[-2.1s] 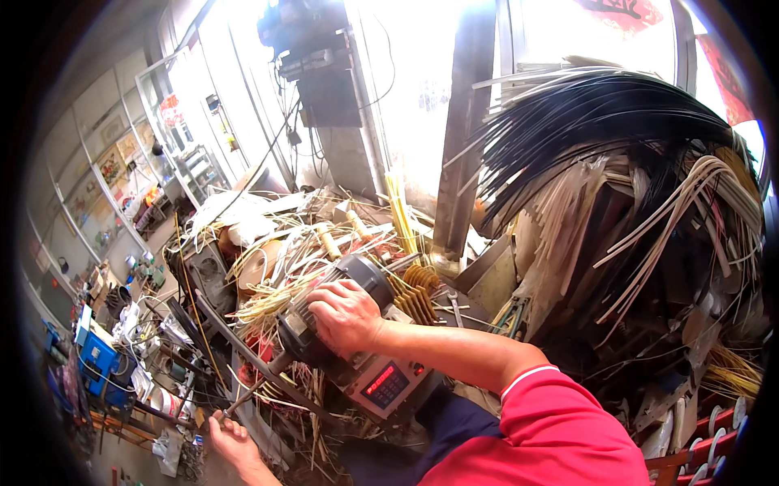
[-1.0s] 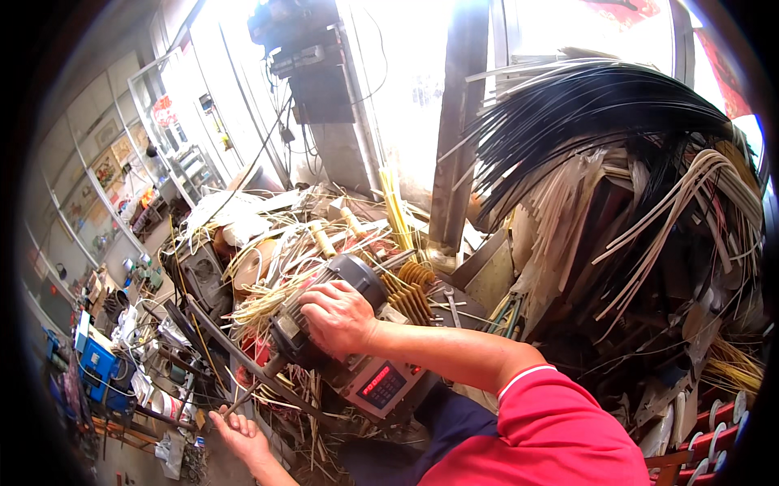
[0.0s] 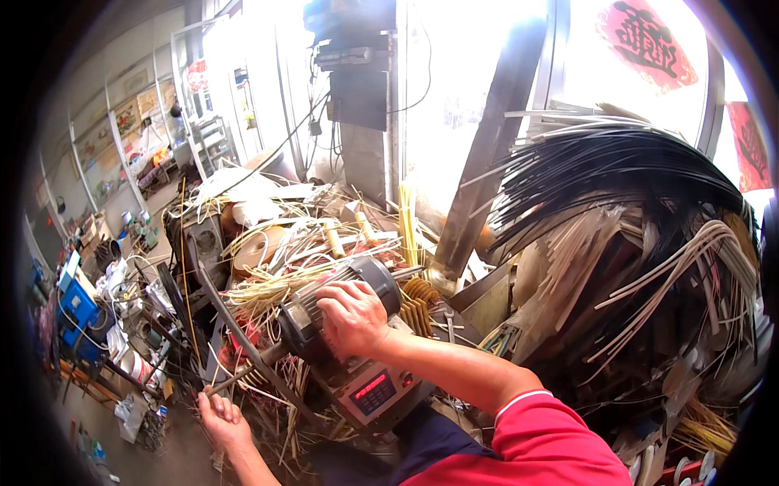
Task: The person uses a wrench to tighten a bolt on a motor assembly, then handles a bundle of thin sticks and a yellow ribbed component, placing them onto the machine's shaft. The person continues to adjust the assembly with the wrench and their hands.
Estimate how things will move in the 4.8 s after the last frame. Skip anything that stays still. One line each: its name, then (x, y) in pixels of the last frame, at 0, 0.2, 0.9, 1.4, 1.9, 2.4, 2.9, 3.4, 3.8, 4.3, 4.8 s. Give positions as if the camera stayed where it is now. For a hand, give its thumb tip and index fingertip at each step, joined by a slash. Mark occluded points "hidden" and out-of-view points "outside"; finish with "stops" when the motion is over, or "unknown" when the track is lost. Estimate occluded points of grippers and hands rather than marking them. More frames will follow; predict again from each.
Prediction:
left hand: (194, 396)/(207, 388) (188, 385)/(202, 381) (191, 390)/(205, 387) (187, 386)/(202, 384) (187, 393)/(200, 387) (189, 396)/(199, 387) (187, 392)/(201, 389) (183, 384)/(196, 383) (182, 380)/(195, 378) (182, 383)/(193, 381) (183, 389)/(195, 385)

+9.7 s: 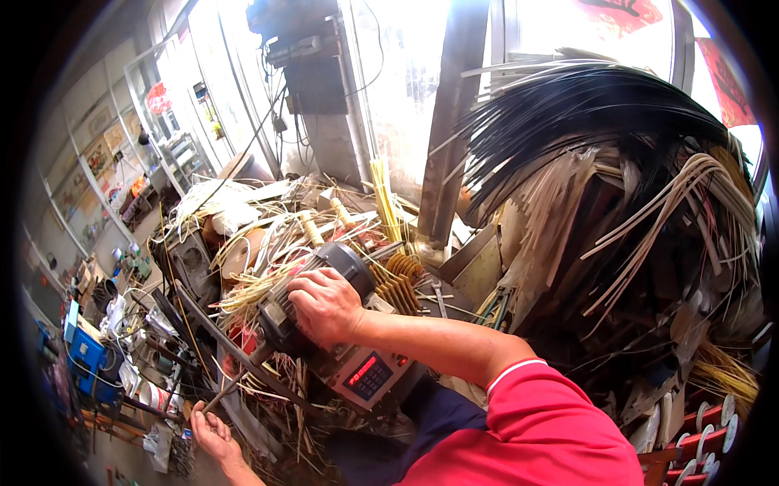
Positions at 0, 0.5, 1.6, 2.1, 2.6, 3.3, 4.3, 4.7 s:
dark flat metal bar: (246, 362) (246, 362) (246, 362) (246, 362) (246, 362) (278, 327) (234, 390) (280, 365)
left hand: (193, 412)/(199, 403) (191, 409)/(200, 405) (262, 391)/(266, 382) (229, 385)/(238, 388) (232, 478)/(236, 466) (333, 466)/(334, 459) (315, 475)/(319, 472) (278, 482)/(276, 475)

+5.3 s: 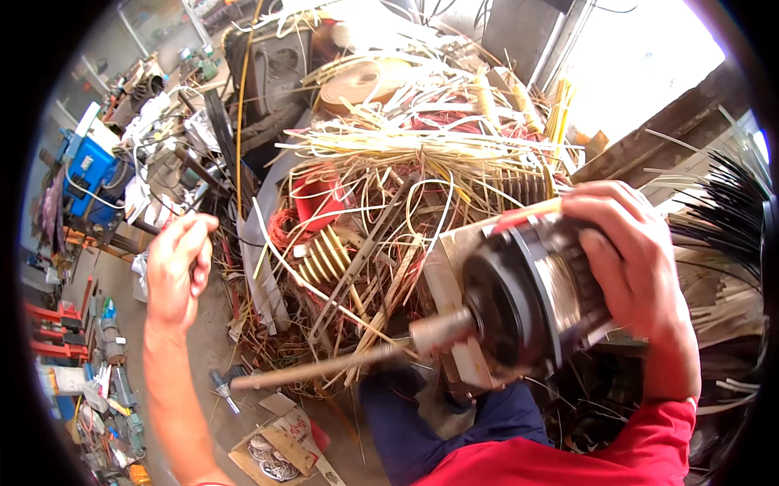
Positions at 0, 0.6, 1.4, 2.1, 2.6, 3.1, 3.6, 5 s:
gray metal bar with holes: hidden hidden hidden outside hidden (206, 414) (242, 365) (255, 407)
left hand: (198, 222)/(213, 225) (383, 115)/(378, 119) (356, 64)/(353, 68) outside/(322, 8) unknown
right hand: (587, 236)/(581, 207) (576, 275)/(571, 228) (578, 265)/(576, 227) (567, 235)/(574, 221) (566, 208)/(552, 193) (571, 197)/(568, 188) (576, 195)/(576, 191) (362, 451)/(341, 412)

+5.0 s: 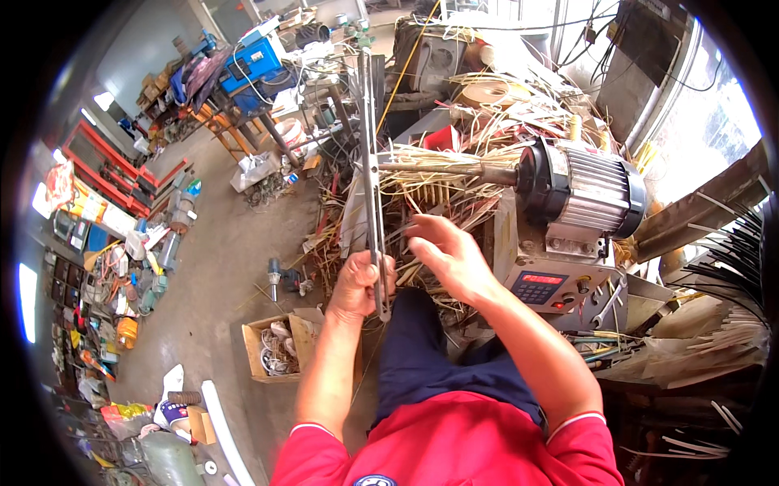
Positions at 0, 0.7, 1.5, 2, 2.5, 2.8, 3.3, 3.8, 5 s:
gray metal bar with holes: (371, 182) (360, 173) (367, 169) (371, 167) (402, 170) (424, 171) (422, 167) (333, 182) (410, 169)
left hand: (372, 270)/(388, 271) (362, 255)/(367, 266) (364, 284)/(369, 277) (365, 288)/(369, 277) (365, 296)/(369, 280) (374, 295)/(379, 280) (376, 297)/(382, 285) (369, 303)/(374, 293) (369, 310)/(374, 299)
right hand: (418, 238)/(416, 217) (365, 205)/(372, 192) (360, 208)/(370, 197) (358, 204)/(366, 197) (388, 199)/(389, 195) (411, 199)/(413, 194) (409, 202)/(412, 194) (338, 209)/(334, 203) (393, 191)/(389, 196)

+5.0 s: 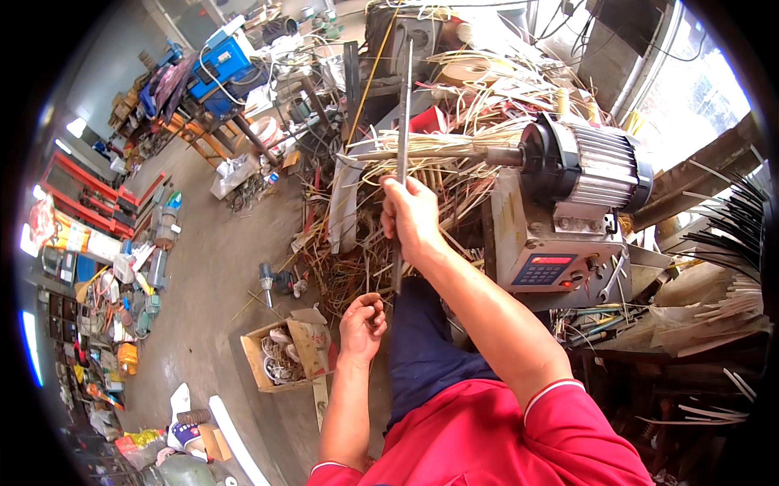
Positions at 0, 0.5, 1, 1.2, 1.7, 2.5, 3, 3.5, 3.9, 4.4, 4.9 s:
gray metal bar with holes: (403, 156) (478, 155) stops
round metal washer: hidden hidden (414, 300) (430, 303) (452, 301) (346, 161) hidden hidden hidden hidden hidden
silver hex nut: hidden hidden hidden hidden hidden hidden hidden (424, 265) (443, 291) (443, 308) hidden
dark hex nut: hidden hidden (424, 313) hidden hidden hidden hidden (426, 284) (447, 309) (452, 316) (480, 302)
left hand: (371, 308)/(375, 297) (382, 303)/(387, 291) (378, 285)/(420, 271) (391, 288)/(437, 275) (437, 313)/(454, 291) (340, 163)/(347, 168) (451, 154)/(448, 155) (381, 235)/(430, 228) (399, 273)/(446, 249) (439, 319)/(447, 261) (405, 277)/(409, 249)
right hand: (386, 181)/(381, 186) (462, 198)/(466, 184) (441, 324)/(441, 302) (435, 317)/(439, 295) (464, 293)/(456, 309) (594, 139)/(598, 125) (581, 137)/(583, 132) (519, 245)/(522, 230) (449, 319)/(451, 297) (450, 327)/(453, 305) (493, 307)/(472, 295)

